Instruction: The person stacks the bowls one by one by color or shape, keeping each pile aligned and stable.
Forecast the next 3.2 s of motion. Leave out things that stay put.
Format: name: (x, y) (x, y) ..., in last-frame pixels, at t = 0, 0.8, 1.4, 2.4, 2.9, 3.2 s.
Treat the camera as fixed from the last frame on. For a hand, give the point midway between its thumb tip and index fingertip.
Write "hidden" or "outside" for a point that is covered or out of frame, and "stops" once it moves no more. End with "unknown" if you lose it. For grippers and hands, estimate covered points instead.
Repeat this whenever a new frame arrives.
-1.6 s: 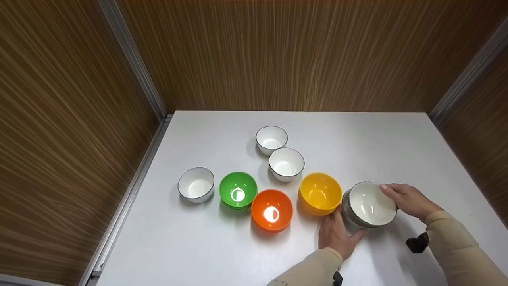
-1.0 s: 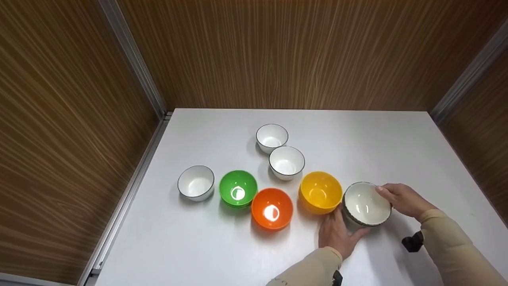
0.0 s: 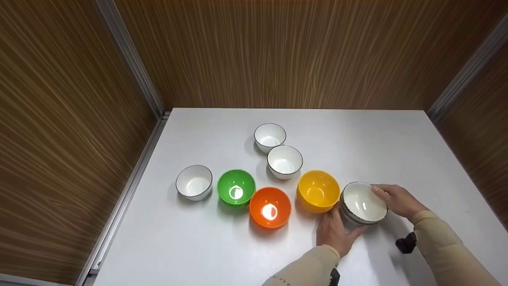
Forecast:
left hand: (355, 209) (355, 210) (355, 211) (335, 221) (226, 168) unknown
right hand: (374, 186) (375, 186) (375, 187) (389, 164) (374, 156) unknown

